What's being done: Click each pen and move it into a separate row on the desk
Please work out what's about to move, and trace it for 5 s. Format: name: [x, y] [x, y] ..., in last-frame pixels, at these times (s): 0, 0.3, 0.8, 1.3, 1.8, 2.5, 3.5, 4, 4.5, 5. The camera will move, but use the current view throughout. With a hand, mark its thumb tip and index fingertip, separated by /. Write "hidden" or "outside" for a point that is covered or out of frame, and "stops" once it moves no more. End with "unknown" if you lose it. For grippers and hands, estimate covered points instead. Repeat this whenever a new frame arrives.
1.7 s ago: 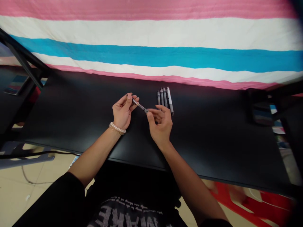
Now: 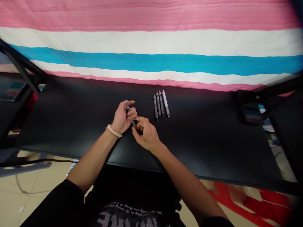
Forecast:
grey click pen: [132, 119] [148, 110] [153, 107] [146, 115] [133, 122] [133, 128] [132, 127] [131, 127] [131, 125] [131, 125]
grey click pen: [156, 107] [156, 107] [156, 107] hidden hidden [135, 129] [134, 127] [134, 127] [133, 124] [133, 124]
grey click pen: [159, 105] [159, 105] [159, 105] hidden hidden [138, 129] [137, 127] [137, 127] [136, 124] [136, 124]
grey click pen: [162, 104] [162, 104] [162, 104] hidden hidden [140, 130] [140, 128] [140, 127] [139, 124] [139, 124]
white click pen: [166, 104] [166, 104] [165, 102] [159, 109] [146, 116] [145, 126] stops
left hand: [127, 98]/[133, 102] [137, 103]/[138, 100] [145, 114]/[149, 106] [144, 121]/[149, 111] [130, 128]/[136, 118] [144, 111]/[147, 108] [145, 114]/[147, 109] [144, 115]/[147, 109] [143, 115]/[148, 109] [140, 113]/[143, 103]
right hand: [134, 127]/[134, 120] [150, 115]/[151, 111] [161, 105]/[167, 94] [151, 117]/[148, 105] [136, 125]/[137, 113] [134, 139]/[140, 119] [134, 138]/[138, 123] [133, 139]/[138, 123] [137, 139]/[137, 125] [138, 140]/[137, 126]

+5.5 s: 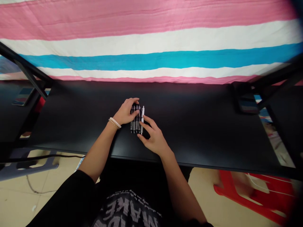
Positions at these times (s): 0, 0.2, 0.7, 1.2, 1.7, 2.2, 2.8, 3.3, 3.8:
white click pen: [143, 119] [142, 119] [146, 120] [147, 109] [133, 101] [134, 99] stops
left hand: [137, 111]/[140, 100] [137, 111]/[140, 100] [138, 104]/[138, 98] [136, 99]/[137, 96] [128, 94]/[129, 92] [126, 93]/[127, 93] stops
right hand: [140, 134]/[138, 122] [139, 134]/[138, 122] [144, 134]/[144, 128] [152, 118]/[154, 116] [143, 108]/[143, 109] [143, 107]/[147, 102] [146, 106]/[146, 105] [147, 106]/[145, 107] [146, 107]/[150, 100]

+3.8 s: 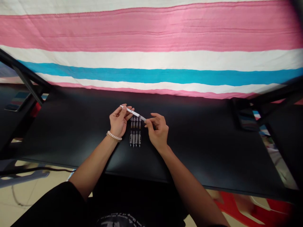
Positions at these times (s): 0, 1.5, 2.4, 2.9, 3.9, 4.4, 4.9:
grey click pen: [140, 132] [140, 132] [140, 132] [140, 132] [136, 121] [134, 116] [135, 115]
white click pen: [135, 114] [134, 115] [157, 112] [173, 116] stops
left hand: [126, 106]/[127, 106] [128, 107]/[129, 106] [122, 105]/[133, 105] [120, 106]/[124, 109] [135, 112]/[138, 110] [129, 107]/[128, 104] [128, 107]/[127, 104]
right hand: [146, 120]/[150, 114] [145, 123]/[149, 120] [158, 119]/[159, 114] [159, 120]/[165, 114] [138, 133]/[141, 130] [144, 124]/[147, 119] [143, 124]/[148, 119]

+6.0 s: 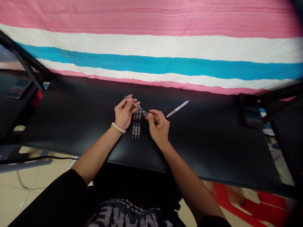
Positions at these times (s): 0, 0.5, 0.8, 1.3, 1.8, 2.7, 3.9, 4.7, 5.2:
grey click pen: [136, 124] [136, 124] [136, 124] [136, 124] [136, 124] [136, 124] [137, 115] [141, 109] [139, 107]
grey click pen: [139, 108] [139, 108] [139, 109] [134, 112] [139, 108] [178, 105] [170, 105] stops
white click pen: [178, 108] [178, 108] [178, 108] [178, 108] [178, 108] [181, 106] [184, 110] stops
left hand: [132, 97]/[132, 96] [131, 97]/[131, 96] [133, 98]/[133, 96] [123, 93]/[128, 103] [121, 91]/[138, 97] [122, 96]/[128, 99] [132, 100]/[132, 97] [130, 98]/[129, 98] [124, 96]/[123, 97]
right hand: [147, 115]/[148, 111] [148, 115]/[156, 108] [149, 115]/[152, 112] [140, 121]/[144, 115] [146, 119]/[147, 114] [174, 109]/[178, 103] [141, 121]/[141, 118] [145, 115]/[147, 113] [150, 114]/[149, 112]

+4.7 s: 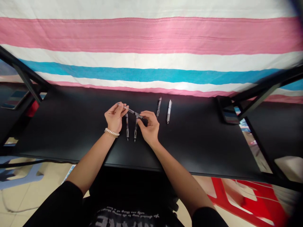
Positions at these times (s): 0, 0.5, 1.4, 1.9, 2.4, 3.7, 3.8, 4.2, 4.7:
grey click pen: [133, 112] [131, 110] [131, 111] [131, 113] [130, 114] [162, 108] stops
grey click pen: [136, 129] [136, 129] [136, 129] [136, 129] [136, 129] [136, 129] [136, 129] [137, 121] [131, 112]
left hand: [123, 103]/[123, 103] [118, 101]/[117, 102] [124, 103]/[123, 104] [125, 104]/[125, 103] [124, 104]/[126, 103] [116, 103]/[119, 106] [116, 103]/[119, 107] [119, 103]/[120, 106] [128, 105]/[128, 102]
right hand: [138, 117]/[139, 115] [142, 116]/[141, 115] [140, 118]/[143, 113] [141, 118]/[141, 116] [136, 122]/[137, 121] [159, 114]/[164, 112] [150, 116]/[152, 114] [138, 128]/[136, 129] [138, 121]/[138, 120]

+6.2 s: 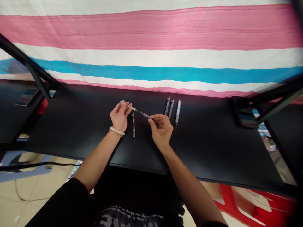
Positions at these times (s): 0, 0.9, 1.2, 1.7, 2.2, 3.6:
grey click pen: [137, 111] [140, 113] [139, 113] [139, 113] [139, 114] [168, 110]
left hand: [127, 102]/[126, 102] [136, 105]/[135, 104] [134, 104]/[133, 103] [134, 104]/[133, 103] [135, 105]/[134, 103] [135, 114]/[136, 112]
right hand: [150, 119]/[153, 116] [149, 119]/[152, 119] [147, 121]/[146, 121] [148, 120]/[152, 117] [148, 121]/[150, 121] [164, 117]/[166, 115]

